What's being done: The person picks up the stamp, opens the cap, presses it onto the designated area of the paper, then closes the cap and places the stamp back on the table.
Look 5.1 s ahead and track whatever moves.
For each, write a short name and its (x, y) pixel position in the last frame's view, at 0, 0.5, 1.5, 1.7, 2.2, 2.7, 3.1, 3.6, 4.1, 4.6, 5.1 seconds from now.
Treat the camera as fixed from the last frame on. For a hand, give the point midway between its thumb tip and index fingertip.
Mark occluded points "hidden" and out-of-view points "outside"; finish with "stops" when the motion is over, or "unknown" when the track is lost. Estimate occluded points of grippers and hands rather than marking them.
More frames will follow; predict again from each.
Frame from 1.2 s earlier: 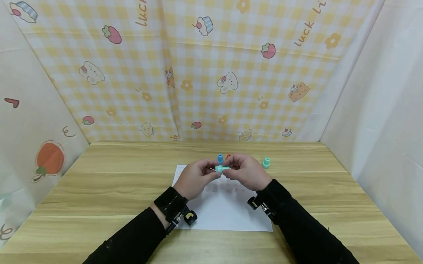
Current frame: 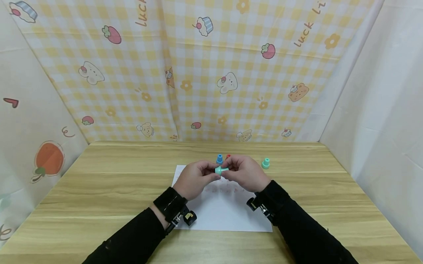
mint green stamp: (221, 170) (220, 171) (243, 164) (253, 162) (267, 164) (269, 169) stops
left hand: (218, 174) (218, 175) (205, 170) (200, 169) (196, 168) unknown
right hand: (219, 173) (219, 174) (242, 161) (252, 159) (265, 162) (266, 168) (266, 170) (265, 171) (265, 171) (265, 171) (265, 162)

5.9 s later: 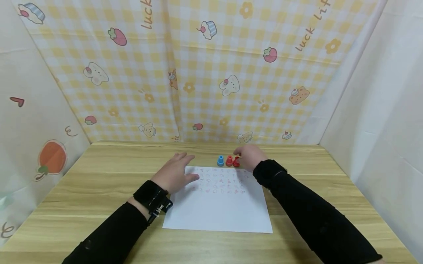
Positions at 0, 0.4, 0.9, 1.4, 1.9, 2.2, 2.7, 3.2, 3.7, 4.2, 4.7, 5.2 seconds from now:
red stamp: (237, 162) (236, 163) (237, 163) (237, 161) (236, 161) (233, 163) (228, 167) (224, 169) (221, 170) stops
right hand: (234, 158) (233, 160) (235, 159) (235, 159) (234, 160) (232, 163) (227, 167) (224, 168) (222, 170) (219, 172) (218, 171) (214, 171)

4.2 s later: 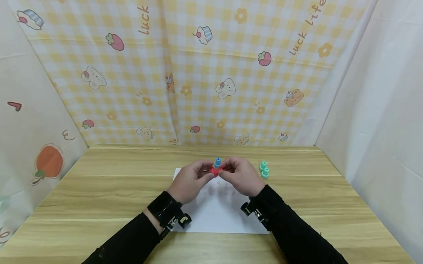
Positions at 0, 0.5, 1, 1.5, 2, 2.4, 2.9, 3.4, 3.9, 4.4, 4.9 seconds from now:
red stamp: (217, 171) (216, 171) (216, 171) (216, 171) (215, 172) (214, 172) (215, 172) (215, 172) (217, 172) (226, 169) (241, 171)
right hand: (216, 173) (215, 172) (211, 173) (211, 173) (211, 174) (211, 174) (211, 174) (211, 174) (212, 174) (222, 170) (238, 171)

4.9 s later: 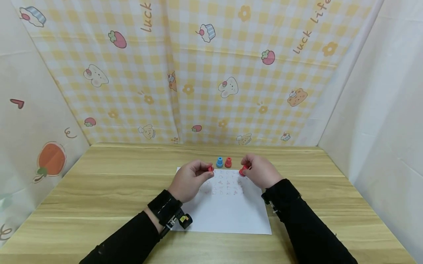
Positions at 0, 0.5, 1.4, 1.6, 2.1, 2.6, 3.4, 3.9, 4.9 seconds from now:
red stamp: (243, 171) (247, 178) (245, 180) (245, 180) (245, 179) (245, 179) (245, 178) (245, 178) (248, 164)
right hand: (240, 170) (245, 178) (243, 181) (243, 181) (244, 181) (243, 181) (244, 182) (243, 182) (243, 167)

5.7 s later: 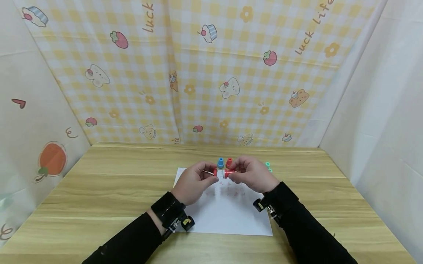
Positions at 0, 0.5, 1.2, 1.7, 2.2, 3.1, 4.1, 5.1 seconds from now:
red stamp: (228, 174) (225, 175) (225, 176) (224, 177) (223, 178) (237, 170) (276, 178) (272, 181)
left hand: (216, 175) (218, 178) (220, 178) (220, 180) (220, 181) (217, 177) (205, 176) unknown
right hand: (227, 176) (223, 178) (223, 178) (222, 180) (222, 180) (236, 170) (274, 177) (272, 182)

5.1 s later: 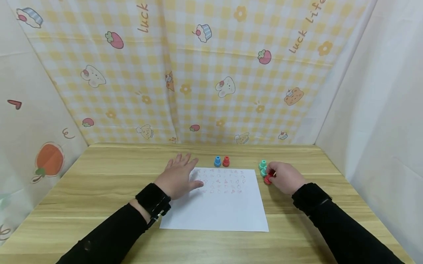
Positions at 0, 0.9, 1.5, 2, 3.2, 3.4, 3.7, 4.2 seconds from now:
right hand: (268, 179) (267, 180) (266, 180) (252, 164) (222, 159) stops

